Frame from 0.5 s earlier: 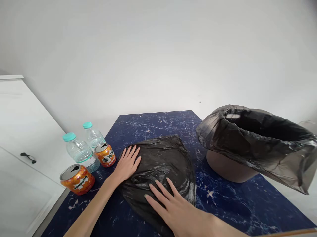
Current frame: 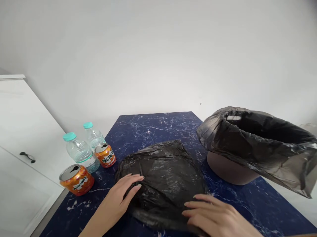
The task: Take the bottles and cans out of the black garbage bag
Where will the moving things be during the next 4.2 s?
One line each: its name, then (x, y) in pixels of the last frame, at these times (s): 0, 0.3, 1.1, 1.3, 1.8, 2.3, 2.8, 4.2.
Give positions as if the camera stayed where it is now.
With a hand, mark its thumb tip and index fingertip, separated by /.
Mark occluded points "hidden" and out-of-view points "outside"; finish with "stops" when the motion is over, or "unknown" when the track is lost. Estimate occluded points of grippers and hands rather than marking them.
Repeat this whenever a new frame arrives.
black plastic garbage bag: (161, 184) (162, 180) (159, 172) (159, 172) (160, 166) (158, 166) (155, 169) (156, 171)
left hand: (135, 187)/(142, 177) (133, 207)/(132, 192) (146, 182)/(151, 166) (147, 182)/(150, 163) (140, 181)/(146, 165) (143, 180)/(145, 164) (137, 181)/(142, 163) (125, 182)/(130, 178)
right hand: (191, 228)/(185, 228) (195, 186)/(195, 196) (158, 163)/(155, 149) (158, 161)/(154, 149) (136, 181)/(135, 163) (144, 174)/(143, 159) (165, 160)/(164, 149) (186, 182)/(186, 173)

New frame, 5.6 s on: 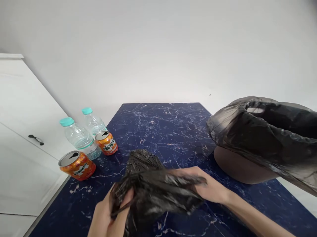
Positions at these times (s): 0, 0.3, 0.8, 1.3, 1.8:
black plastic garbage bag: (151, 189) (139, 172) (140, 171) (139, 170) (169, 149)
left hand: (128, 196)/(130, 190) (117, 158)/(109, 146) (138, 176)/(139, 158) (131, 178)/(131, 158) (127, 180)/(125, 163)
right hand: (179, 187)/(167, 188) (159, 155)/(158, 155) (136, 176)/(137, 158) (145, 172)/(144, 156) (164, 155)/(168, 143)

